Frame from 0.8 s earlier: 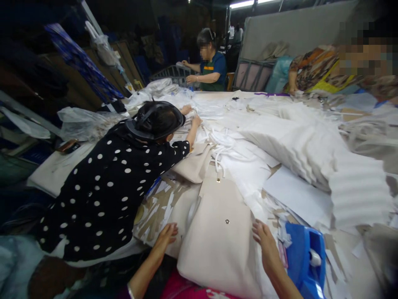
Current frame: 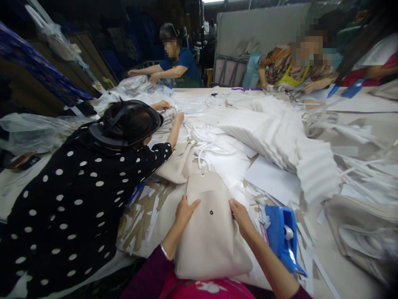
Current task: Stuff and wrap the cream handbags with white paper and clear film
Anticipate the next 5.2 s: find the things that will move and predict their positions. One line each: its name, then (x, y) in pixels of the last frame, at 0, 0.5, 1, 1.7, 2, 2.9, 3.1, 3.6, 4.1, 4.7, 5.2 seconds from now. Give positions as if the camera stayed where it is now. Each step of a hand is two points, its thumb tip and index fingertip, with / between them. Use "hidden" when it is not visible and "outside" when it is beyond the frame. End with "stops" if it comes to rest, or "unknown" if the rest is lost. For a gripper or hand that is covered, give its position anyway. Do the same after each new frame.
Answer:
cream handbag with gold clasp: (210, 226) (213, 226) (218, 226) (215, 220) (213, 220) (207, 219) (212, 224) (213, 231) stops
left hand: (198, 200)/(191, 199) (228, 194)/(224, 190) (232, 193)/(229, 194) (228, 190)/(225, 192) (201, 189)/(198, 183) (186, 202)/(187, 197) (190, 202)/(191, 196) (219, 220)/(220, 205) (220, 220)/(216, 204) (218, 221)/(211, 206) unknown
right hand: (230, 200)/(225, 204) (227, 199)/(225, 199) (237, 245)/(238, 237) (232, 217)/(235, 203) (226, 207)/(221, 195) (219, 198)/(215, 191) (224, 203)/(222, 196) (223, 206)/(219, 199) (219, 204)/(215, 198) (194, 200)/(192, 203) (209, 208)/(195, 202)

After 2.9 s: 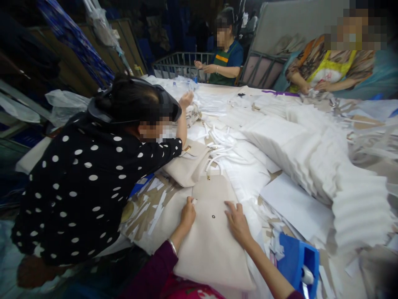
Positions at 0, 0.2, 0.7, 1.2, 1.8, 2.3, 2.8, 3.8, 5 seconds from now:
cream handbag with gold clasp: (213, 233) (217, 239) (215, 247) stops
left hand: (192, 206)/(194, 201) (196, 207)/(198, 200) (225, 237)/(229, 221) (226, 237)/(225, 217) (224, 236)/(219, 217) unknown
right hand: (229, 211)/(226, 203) (235, 220)/(233, 211) (233, 222)/(229, 212) (228, 219)/(225, 210) (202, 205)/(199, 208) (224, 234)/(208, 221) (282, 242)/(264, 240) (292, 205)/(289, 202) unknown

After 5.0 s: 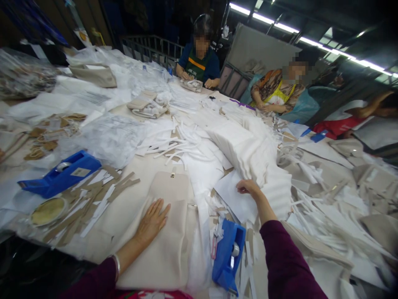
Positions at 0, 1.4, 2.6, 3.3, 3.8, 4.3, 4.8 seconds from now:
thin white paper sheet: hidden (237, 194) (156, 216) (159, 223) (165, 220) (166, 220) (167, 215)
left hand: (165, 216)/(170, 206) (160, 218)/(170, 207) (139, 197)/(141, 194) (158, 204)/(164, 202) (163, 206)/(160, 200) (158, 201)/(157, 200) (156, 199)/(157, 199)

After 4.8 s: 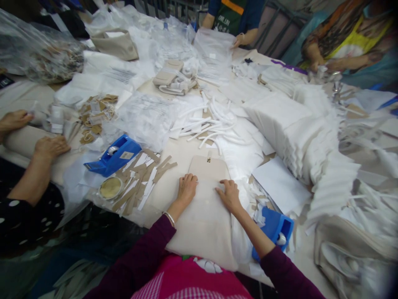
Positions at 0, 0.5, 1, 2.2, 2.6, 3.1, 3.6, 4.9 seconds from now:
cream handbag with gold clasp: (204, 216) (204, 216) (202, 218) (201, 220) (202, 218) (204, 216) (203, 218) (202, 207)
thin white paper sheet: (206, 198) (207, 188) (188, 155) (185, 157) stops
left hand: (197, 184)/(198, 183) (189, 176)/(190, 177) (180, 155)/(179, 152) (220, 187)/(220, 184) (191, 185)/(189, 183) (185, 188)/(192, 181) (214, 208)/(218, 193) (207, 218)/(216, 202)
right hand: (219, 188)/(222, 184) (234, 207)/(232, 199) (236, 209)/(234, 200) (227, 198)/(225, 198) (226, 198)/(226, 201) (226, 199)/(228, 196) (227, 201)/(223, 191) (231, 236)/(229, 230)

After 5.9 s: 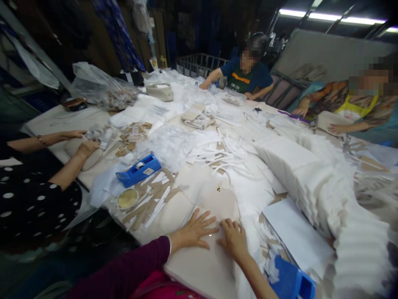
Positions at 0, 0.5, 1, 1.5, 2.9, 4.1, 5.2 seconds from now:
thin white paper sheet: (198, 181) (207, 195) (220, 213) (237, 238) (212, 232) (212, 233) (214, 225)
left hand: (209, 250)/(219, 231) (207, 249)/(216, 228) (208, 249)/(217, 229) (208, 234)/(213, 229) (208, 212)/(216, 211) (213, 217)/(208, 209) (212, 222)/(215, 211)

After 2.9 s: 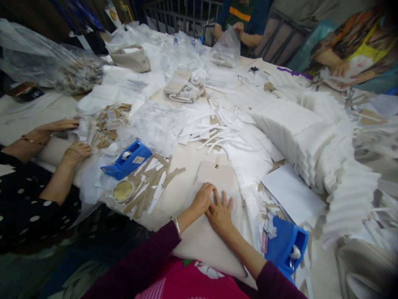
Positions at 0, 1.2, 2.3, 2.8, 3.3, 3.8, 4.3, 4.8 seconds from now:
cream handbag with gold clasp: (211, 224) (211, 224) (211, 224) (211, 224) (211, 224) (211, 224) (211, 220) (212, 233)
narrow white foam strip: hidden hidden hidden (210, 142) (214, 188) (213, 189) hidden hidden
left hand: (206, 193)/(214, 191) (212, 196)/(207, 190) (212, 201)/(214, 190) (212, 200)/(209, 190) (214, 201)/(211, 187) (214, 201)/(212, 188) (212, 203)/(214, 193) (212, 209)/(215, 199)
right hand: (206, 208)/(206, 194) (216, 202)/(220, 196) (223, 176)/(221, 177) (221, 142)/(218, 142) (221, 189)/(217, 191) (216, 193)/(217, 194) (219, 167)/(221, 162) (213, 189)/(216, 190)

